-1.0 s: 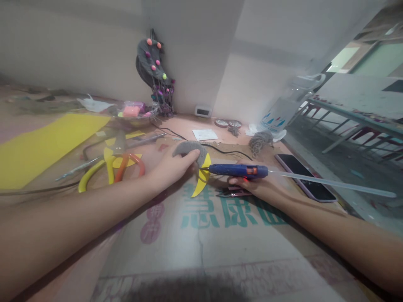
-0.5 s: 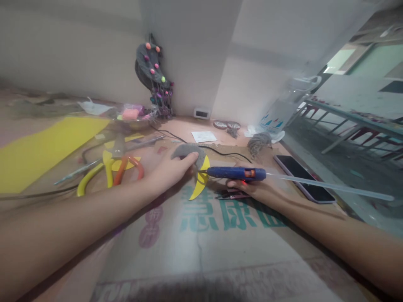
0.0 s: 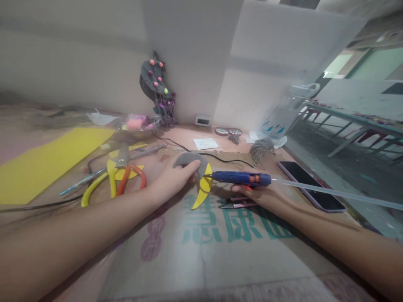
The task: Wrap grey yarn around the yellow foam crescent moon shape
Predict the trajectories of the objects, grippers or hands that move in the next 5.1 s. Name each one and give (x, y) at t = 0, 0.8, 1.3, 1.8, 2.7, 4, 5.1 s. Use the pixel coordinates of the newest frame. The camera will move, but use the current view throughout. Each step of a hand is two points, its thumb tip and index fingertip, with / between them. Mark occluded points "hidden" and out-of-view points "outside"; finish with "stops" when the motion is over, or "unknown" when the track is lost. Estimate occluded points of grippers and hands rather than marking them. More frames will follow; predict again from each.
yellow foam crescent partly wrapped in grey yarn: (203, 171) (203, 171) (204, 171) (204, 172) (206, 171) (208, 170) (206, 184)
blue hot glue gun: (242, 179) (244, 175) (244, 174) (246, 172) (252, 146) (223, 136) (223, 136)
grey yarn strand: hidden hidden hidden hidden (220, 199) (220, 199) (212, 180)
left hand: (197, 162)/(195, 176) (198, 162)/(195, 176) (198, 162)/(194, 176) (199, 162)/(194, 175) (202, 162)/(196, 177) (204, 161)/(198, 176) (208, 172)/(201, 189)

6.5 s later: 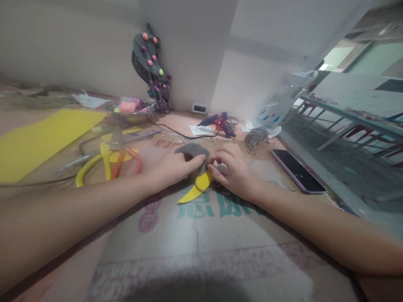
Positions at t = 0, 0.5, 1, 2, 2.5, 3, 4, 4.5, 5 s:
yellow foam crescent partly wrapped in grey yarn: (203, 166) (203, 158) (200, 151) (205, 159) (207, 165) (208, 168) (208, 162) (206, 165) (206, 166)
grey yarn strand: (210, 164) (218, 150) (208, 166) (217, 154) (217, 156) (216, 157) (217, 160) stops
left hand: (204, 156)/(195, 170) (199, 146)/(194, 160) (195, 139)/(190, 155) (203, 149)/(193, 166) (206, 155)/(192, 174) (208, 157)/(193, 173) (206, 148)/(197, 163) (207, 156)/(202, 162) (207, 158)/(202, 165)
right hand: (212, 162)/(211, 165) (224, 145)/(224, 151) (212, 170)/(212, 175) (219, 152)/(218, 156) (217, 154)/(217, 157) (218, 155)/(217, 159) (213, 162)/(213, 166) (213, 164)/(212, 160) (213, 163)/(214, 162)

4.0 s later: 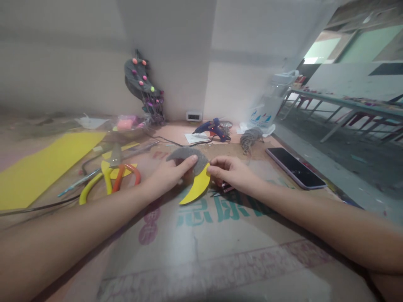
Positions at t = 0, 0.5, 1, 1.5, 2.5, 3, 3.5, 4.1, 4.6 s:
yellow foam crescent partly wrapped in grey yarn: (201, 169) (200, 172) (201, 173) (200, 169) (200, 168) (202, 171) (199, 159) (204, 160) (207, 154)
left hand: (198, 156)/(192, 171) (200, 163)/(198, 169) (200, 165)/(198, 171) (197, 159)/(196, 167) (198, 159)/(196, 169) (201, 162)/(198, 172) (196, 151)/(189, 170) (198, 159)/(194, 173) unknown
right hand: (206, 168)/(207, 172) (206, 170)/(206, 167) (206, 169)/(207, 168) (214, 156)/(212, 150) (210, 162)/(210, 163) (210, 161)/(212, 165) (209, 163)/(209, 171) (208, 164)/(212, 174) (214, 158)/(216, 168)

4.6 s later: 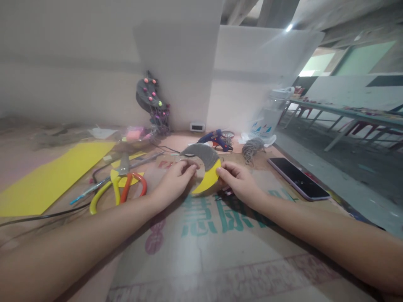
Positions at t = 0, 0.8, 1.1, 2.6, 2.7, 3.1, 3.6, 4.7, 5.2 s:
yellow foam crescent partly wrapped in grey yarn: (211, 164) (210, 166) (211, 164) (206, 170) (206, 170) (206, 171) (205, 171) (204, 170) (206, 174)
right hand: (217, 169)/(220, 178) (216, 170)/(218, 180) (217, 169)/(219, 179) (211, 176)/(215, 185) (212, 175)/(215, 184) (211, 176)/(214, 184) (211, 177)/(213, 185) (214, 173)/(218, 178) (214, 170)/(213, 168)

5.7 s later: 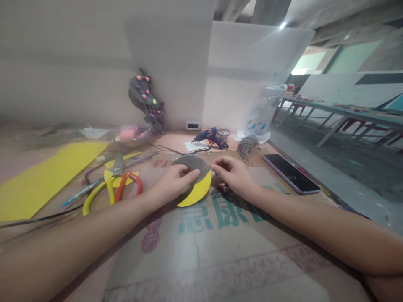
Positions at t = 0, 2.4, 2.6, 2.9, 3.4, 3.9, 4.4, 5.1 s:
yellow foam crescent partly wrapped in grey yarn: (203, 174) (194, 165) stops
blue hot glue gun: (211, 136) (211, 136) (216, 136) (231, 137) (235, 162) stops
left hand: (202, 171)/(194, 181) (191, 160)/(187, 168) (191, 159)/(188, 168) (192, 160)/(192, 165) (190, 160)/(189, 165) (191, 159)/(190, 164) (191, 159)/(189, 168) (191, 160)/(189, 168)
right hand: (212, 166)/(212, 169) (210, 142)/(212, 139) unknown

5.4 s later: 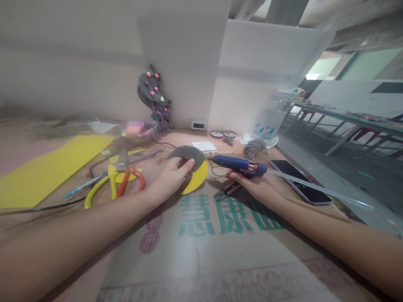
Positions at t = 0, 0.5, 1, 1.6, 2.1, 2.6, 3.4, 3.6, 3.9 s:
yellow foam crescent partly wrapped in grey yarn: (199, 164) (199, 164) (200, 165) (201, 165) (202, 169) (204, 175) (202, 170) stops
blue hot glue gun: (241, 165) (254, 141) (217, 138) stops
left hand: (195, 160)/(192, 169) (198, 160)/(193, 170) (198, 160)/(195, 169) (199, 161)/(195, 170) (200, 165)/(197, 171) (203, 170)/(199, 179) (201, 165)/(196, 174) (200, 164)/(194, 173) (200, 162)/(194, 172)
right hand: (230, 172)/(229, 175) (243, 145)/(238, 155) (214, 144)/(217, 142) (224, 154)/(223, 150) (211, 172)/(211, 168) (214, 168)/(217, 172) (224, 156)/(221, 156) (230, 163)/(230, 166) (226, 171)/(228, 175)

